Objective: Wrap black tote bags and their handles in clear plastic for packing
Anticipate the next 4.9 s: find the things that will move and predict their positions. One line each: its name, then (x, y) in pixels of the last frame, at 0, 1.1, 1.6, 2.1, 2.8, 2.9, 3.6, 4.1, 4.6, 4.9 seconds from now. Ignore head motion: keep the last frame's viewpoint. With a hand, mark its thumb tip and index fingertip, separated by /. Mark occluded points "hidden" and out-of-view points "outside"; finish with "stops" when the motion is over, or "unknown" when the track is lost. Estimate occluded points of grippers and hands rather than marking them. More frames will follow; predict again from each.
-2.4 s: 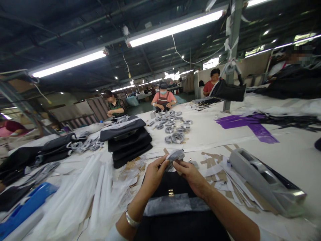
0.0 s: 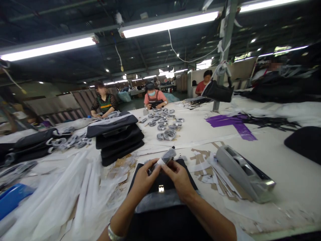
coiled plastic-wrapped bag strap: (166, 159) (161, 159) (163, 158) (169, 159) (171, 160) (173, 160) (175, 158) (167, 158) (167, 145) (158, 147)
left hand: (159, 166)/(160, 160) (159, 163)/(155, 158) (159, 161)/(156, 156) (164, 165)/(162, 159) (164, 169)/(163, 163) (164, 169)/(163, 162) (165, 171)/(162, 162) (159, 163)/(158, 158) (154, 144)/(155, 140) (131, 146)/(131, 146)
right hand: (163, 166)/(161, 162) (280, 172)/(275, 175) (260, 195)/(261, 202) (166, 165)/(166, 169) (168, 167)/(166, 165) (167, 166)/(167, 162) (169, 168)/(168, 167) (167, 160)/(169, 152) (164, 152)/(169, 141) (149, 164)/(145, 163)

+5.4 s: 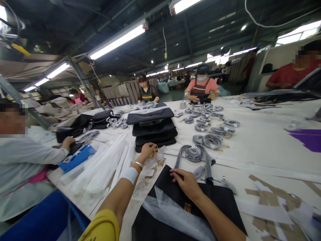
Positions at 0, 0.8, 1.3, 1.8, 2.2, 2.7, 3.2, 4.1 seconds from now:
brown hang tag with string: (154, 153) (175, 168) (164, 171) (170, 182) (165, 181) (176, 182) (161, 207) (171, 177)
left hand: (157, 144)/(156, 145) (183, 155)/(184, 151) (172, 159)/(168, 163) (172, 155)/(171, 159) (176, 177)/(175, 160) (168, 160)/(165, 165) (170, 163)/(167, 169) (175, 155)/(176, 154)
right hand: (173, 174)/(169, 173) (180, 167)/(177, 162) (194, 169)/(186, 158) (178, 175)/(184, 157) (183, 172)/(179, 167) (185, 170)/(178, 163) (174, 182)/(173, 164) (174, 176)/(173, 165)

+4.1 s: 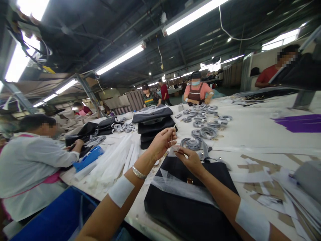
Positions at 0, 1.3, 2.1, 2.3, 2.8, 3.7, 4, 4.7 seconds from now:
left hand: (174, 129)/(175, 131) (180, 151)/(180, 152) (168, 144)/(171, 144) (169, 146)/(170, 139) (176, 147)/(176, 139) (175, 154)/(182, 140) (168, 146)/(164, 137) (158, 159)/(160, 153)
right hand: (176, 153)/(174, 146) (186, 153)/(186, 161) (180, 157)/(180, 151) (182, 150)/(182, 148) (178, 150)/(177, 144) (180, 146)/(179, 141) (182, 151)/(180, 149) (181, 152)/(177, 149)

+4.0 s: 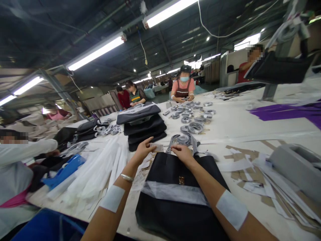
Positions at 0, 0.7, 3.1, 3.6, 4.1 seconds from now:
white foam strip: hidden hidden hidden outside (10, 238)
left hand: (157, 145)/(153, 136) (148, 160)/(150, 153) outside outside outside/(33, 236)

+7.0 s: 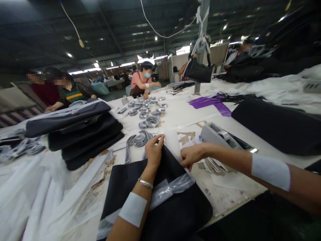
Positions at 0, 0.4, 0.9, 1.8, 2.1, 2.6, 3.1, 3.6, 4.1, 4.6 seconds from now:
black tote bag: (155, 197) (155, 184) (159, 185) (163, 191) (164, 193) (158, 196) (155, 197) (156, 198) (159, 196) (159, 198)
white foam strip: (172, 145) (172, 144) (170, 144) (171, 147) (171, 150) (177, 154) (176, 155) (179, 157) (180, 159) (185, 166)
left hand: (163, 136)/(163, 135) (161, 136)/(162, 135) (160, 136)/(162, 135) (157, 135)/(160, 132) (157, 135)/(158, 132) (157, 135)/(159, 142) (156, 135)/(160, 138) (157, 135)/(159, 138) (157, 135)/(159, 137) (163, 136)/(167, 139)
right hand: (181, 171)/(187, 169) (169, 148)/(169, 150) (177, 166)/(181, 164) (166, 149)/(167, 148) (171, 160)/(173, 160) (193, 179)/(194, 174) (192, 187)/(189, 187) (201, 187)/(199, 187) (202, 188)/(207, 194) (204, 194)/(201, 193)

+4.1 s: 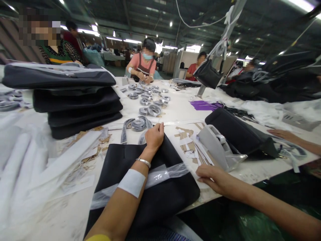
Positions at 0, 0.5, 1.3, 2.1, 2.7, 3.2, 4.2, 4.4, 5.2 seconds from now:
black tote bag: (145, 181) (145, 183) (148, 180) (149, 185) (153, 182) (150, 190) (147, 193) (144, 193) (125, 175)
white foam strip: (181, 151) (185, 159) (182, 158) (188, 168) hidden hidden hidden hidden hidden
white foam strip: (70, 159) (70, 159) (70, 159) (70, 159) (70, 159) (75, 153) (102, 150) (94, 162) (114, 201)
left hand: (162, 124)/(162, 127) (169, 127)/(170, 130) (164, 122)/(168, 127) (172, 135)/(170, 137) (171, 138)/(173, 131) (73, 164)/(66, 155) (104, 177)/(94, 181) (98, 179)/(98, 181) outside/(109, 228)
right hand: (197, 179)/(199, 185) (198, 184)/(195, 183) (192, 174)/(185, 168) (194, 188)/(194, 166) (177, 190)/(174, 168) (138, 174)/(128, 171) (101, 165)/(104, 167) (101, 160)/(84, 169) (103, 197)/(112, 192)

